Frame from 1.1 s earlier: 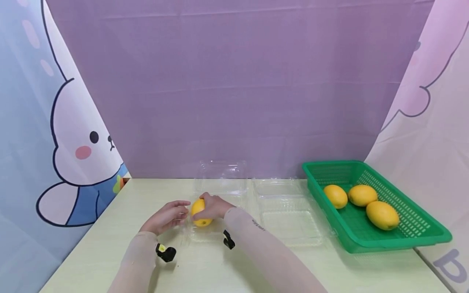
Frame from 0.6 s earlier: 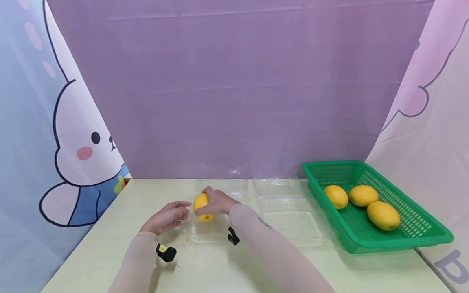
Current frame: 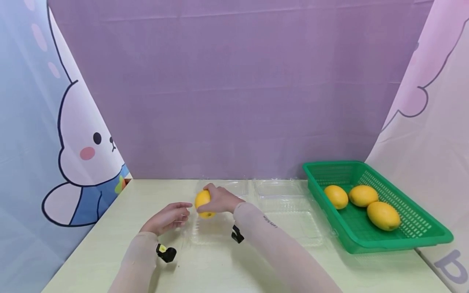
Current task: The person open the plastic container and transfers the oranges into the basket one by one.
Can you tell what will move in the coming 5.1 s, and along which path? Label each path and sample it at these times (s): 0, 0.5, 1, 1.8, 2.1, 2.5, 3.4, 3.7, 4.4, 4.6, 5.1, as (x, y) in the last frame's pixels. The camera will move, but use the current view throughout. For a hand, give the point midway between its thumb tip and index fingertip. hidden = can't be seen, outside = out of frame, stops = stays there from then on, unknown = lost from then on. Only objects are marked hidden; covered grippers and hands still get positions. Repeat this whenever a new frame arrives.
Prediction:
yellow-orange citrus fruit: (205, 204) (210, 200) (219, 195) (235, 192) (244, 190) (256, 188) (282, 183) (295, 182) (321, 182) (326, 184) (334, 188)
right hand: (199, 201) (205, 197) (214, 192) (229, 190) (239, 188) (251, 187) (278, 180) (291, 179) (316, 177) (321, 179) (331, 183)

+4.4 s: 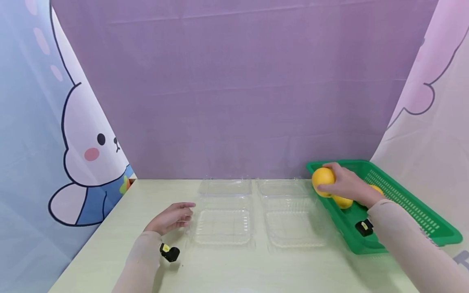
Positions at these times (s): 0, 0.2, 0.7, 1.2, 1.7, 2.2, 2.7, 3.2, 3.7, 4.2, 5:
yellow-orange citrus fruit: (324, 181) (329, 183) (338, 187) (349, 197) (355, 206) (358, 213) (357, 216) stops
right hand: (319, 176) (324, 179) (334, 182) (343, 191) (348, 209) (351, 210) (350, 212) (350, 211) (354, 205) (351, 202) (340, 191)

